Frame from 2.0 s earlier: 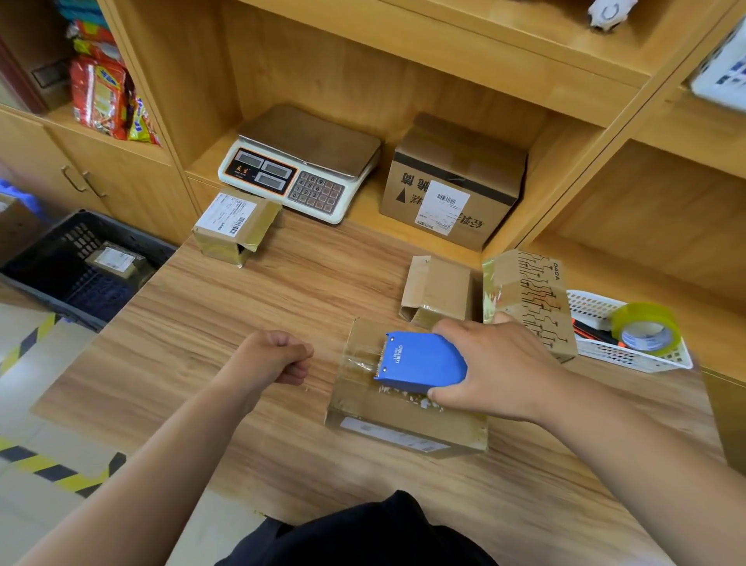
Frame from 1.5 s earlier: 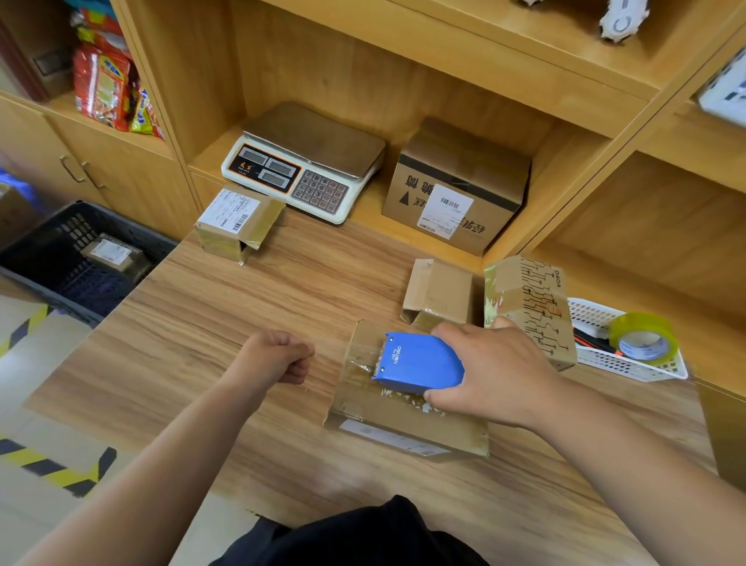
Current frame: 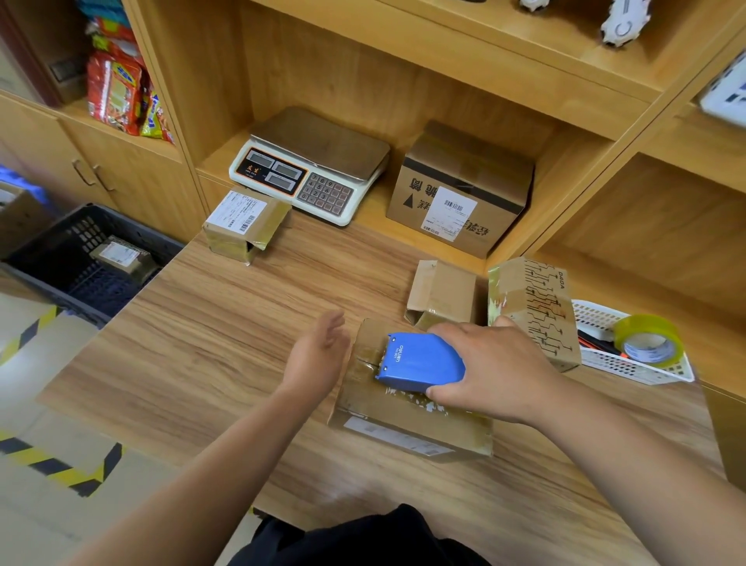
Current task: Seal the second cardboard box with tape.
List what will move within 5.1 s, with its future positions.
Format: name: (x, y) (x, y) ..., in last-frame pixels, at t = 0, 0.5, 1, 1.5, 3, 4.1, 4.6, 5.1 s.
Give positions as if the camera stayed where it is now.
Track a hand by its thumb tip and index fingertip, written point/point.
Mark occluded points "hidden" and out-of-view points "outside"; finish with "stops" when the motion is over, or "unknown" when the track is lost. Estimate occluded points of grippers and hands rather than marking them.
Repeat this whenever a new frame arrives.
blue tape dispenser: (427, 362) (435, 365) (456, 366) (571, 407) (547, 422) (544, 375) (482, 355) (495, 356)
brown cardboard box with white labels and red print: (410, 397) (417, 404) (422, 404) (430, 399) (445, 398) (495, 417) (459, 405) (470, 406)
left hand: (343, 331)/(344, 310) (382, 323)/(395, 314) (386, 324)/(394, 311) (397, 322)/(397, 315) (512, 462)/(517, 357) (446, 426)/(463, 310) (434, 394)/(431, 317) (427, 388)/(440, 316)
right hand: (423, 384)/(428, 338) (434, 402)/(433, 302) (459, 406)/(443, 317) (579, 443)/(550, 360) (547, 446)/(537, 383) (562, 397)/(541, 314) (498, 364)/(476, 290) (511, 377)/(485, 297)

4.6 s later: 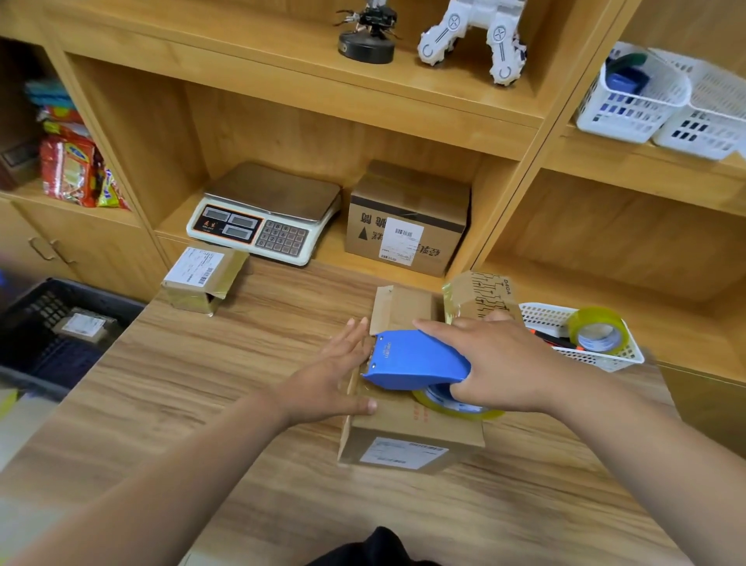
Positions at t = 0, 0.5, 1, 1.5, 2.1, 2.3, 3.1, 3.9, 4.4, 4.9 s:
blue tape dispenser: (421, 363) (431, 362) (540, 379) (565, 396) (542, 411) (540, 412) (525, 383) (339, 365) (356, 364) (464, 377)
brown cardboard box with white labels and red print: (410, 414) (417, 414) (416, 400) (425, 402) (426, 402) (432, 406) (448, 413) (367, 414) (373, 415) (375, 401)
left hand: (386, 408)/(381, 337) (380, 404)/(387, 334) (381, 404)/(392, 338) (394, 407)/(397, 339) (393, 404)/(408, 329) (459, 440)/(467, 338) (459, 438)/(468, 323) (316, 409)/(335, 352) (320, 409)/(318, 340) (320, 407)/(339, 344)
right hand: (437, 369)/(407, 304) (449, 379)/(414, 310) (549, 396)/(517, 335) (572, 417)/(554, 356) (553, 429)/(534, 367) (556, 436)/(529, 368) (539, 405)/(522, 324) (341, 371)/(318, 316) (358, 378)/(333, 321) (471, 396)/(441, 346)

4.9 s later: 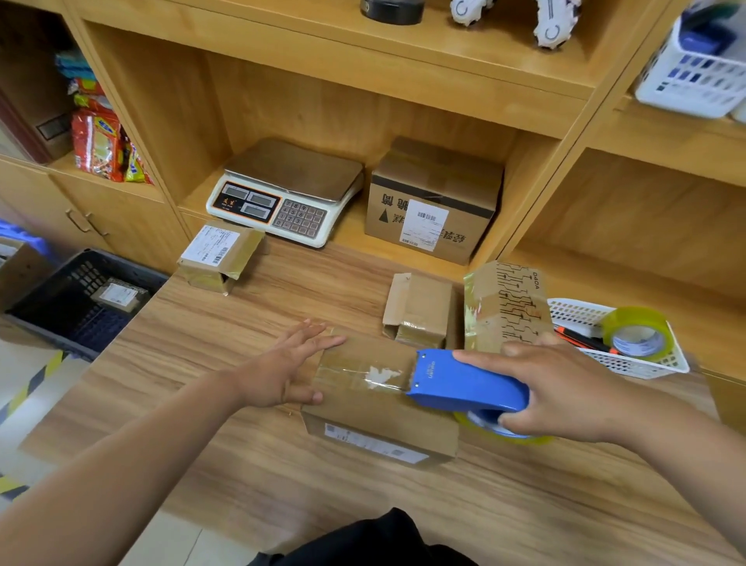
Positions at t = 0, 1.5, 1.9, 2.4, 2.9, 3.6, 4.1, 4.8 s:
blue tape dispenser: (473, 386) (537, 426) (527, 429) (540, 435) (546, 398) (391, 366) (415, 370) (578, 418)
brown cardboard box with white labels and red print: (379, 398) (382, 399) (395, 402) (388, 401) (447, 417) (379, 416) (384, 418) (399, 410)
left hand: (322, 400)/(345, 336) (329, 402)/(352, 338) (422, 451)/(445, 352) (466, 471)/(496, 371) (461, 446)/(481, 319) (354, 412)/(363, 323) (340, 408)/(362, 334) (355, 408)/(375, 336)
right hand: (481, 407)/(449, 351) (539, 440)/(525, 386) (530, 450)/(511, 396) (558, 468)/(516, 390) (556, 419)/(528, 357) (391, 376)/(365, 309) (422, 395)/(389, 321) (589, 437)/(556, 373)

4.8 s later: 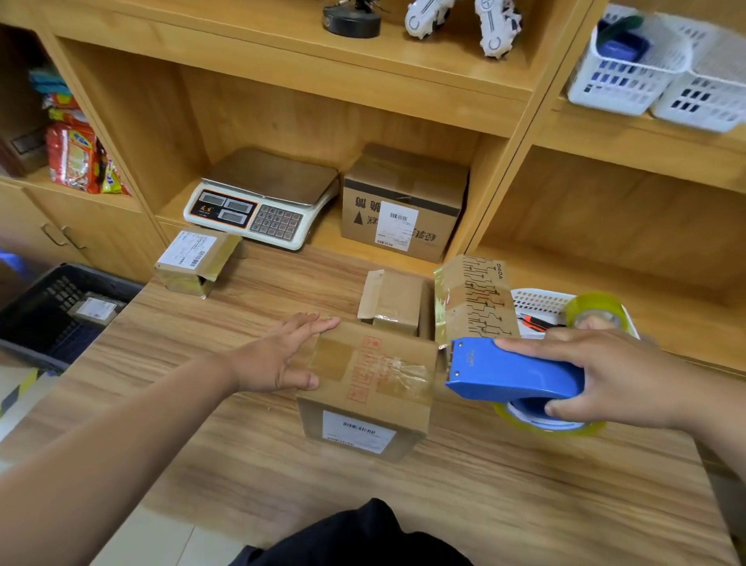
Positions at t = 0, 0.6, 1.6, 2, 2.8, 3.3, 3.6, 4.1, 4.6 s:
blue tape dispenser: (519, 376) (520, 407) (567, 421) (566, 421) (526, 419) (540, 432) (559, 422) (553, 435) (553, 435)
left hand: (324, 387)/(342, 320) (330, 392)/(347, 321) (454, 420)/(462, 349) (485, 387)/(478, 370) (472, 379)/(462, 393) (473, 380)/(468, 391) (461, 371)/(478, 391) (458, 372)/(481, 388) (455, 371)/(479, 386)
right hand: (530, 395)/(496, 336) (528, 418)/(502, 364) (574, 454)/(555, 385) (564, 449)/(554, 393) (520, 427)/(500, 373) (538, 437)/(514, 387) (550, 447)/(549, 398) (501, 390)/(480, 389) (471, 396)/(477, 408)

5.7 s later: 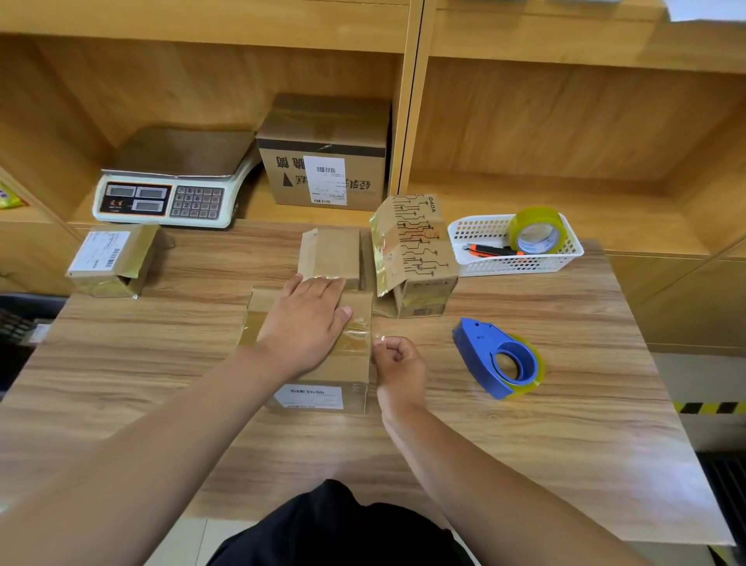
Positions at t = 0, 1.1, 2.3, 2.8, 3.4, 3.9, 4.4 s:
brown cardboard box with white labels and red print: (308, 349) (305, 351) (290, 324) (295, 318) stops
left hand: (348, 304)/(340, 276) (338, 299)/(334, 268) (298, 354)/(262, 253) (294, 312)/(274, 241) (275, 257)/(279, 255) (277, 252)/(273, 262) (266, 248)/(271, 258)
right hand: (372, 338)/(370, 346) (370, 309)/(345, 316) (281, 360)/(300, 242) (281, 330)/(289, 240) (272, 257)/(293, 253) (268, 264)/(295, 257) (269, 279)/(295, 258)

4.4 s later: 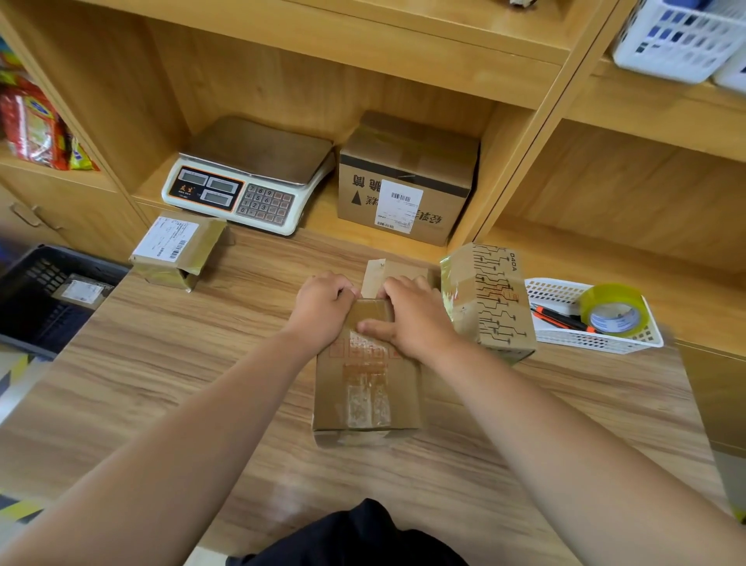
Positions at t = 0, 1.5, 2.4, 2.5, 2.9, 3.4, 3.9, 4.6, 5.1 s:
brown cardboard box with white labels and red print: (367, 370) (346, 425) (349, 411) (353, 408) (359, 392) (338, 386) (334, 385) (334, 391) (311, 412)
left hand: (350, 286)/(357, 302) (329, 324)/(330, 332) (381, 362)/(371, 347) (386, 370)/(381, 339) (358, 351)/(338, 309) (340, 364)/(253, 319) (331, 364)/(261, 316) (322, 344)/(294, 299) (321, 402)/(269, 312)
right hand: (352, 324)/(378, 304) (389, 366)/(403, 335) (368, 365)/(407, 347) (382, 358)/(416, 353) (424, 347)/(435, 369) (380, 355)/(424, 347) (334, 361)/(392, 317) (360, 359)/(399, 338) (315, 404)/(361, 356)

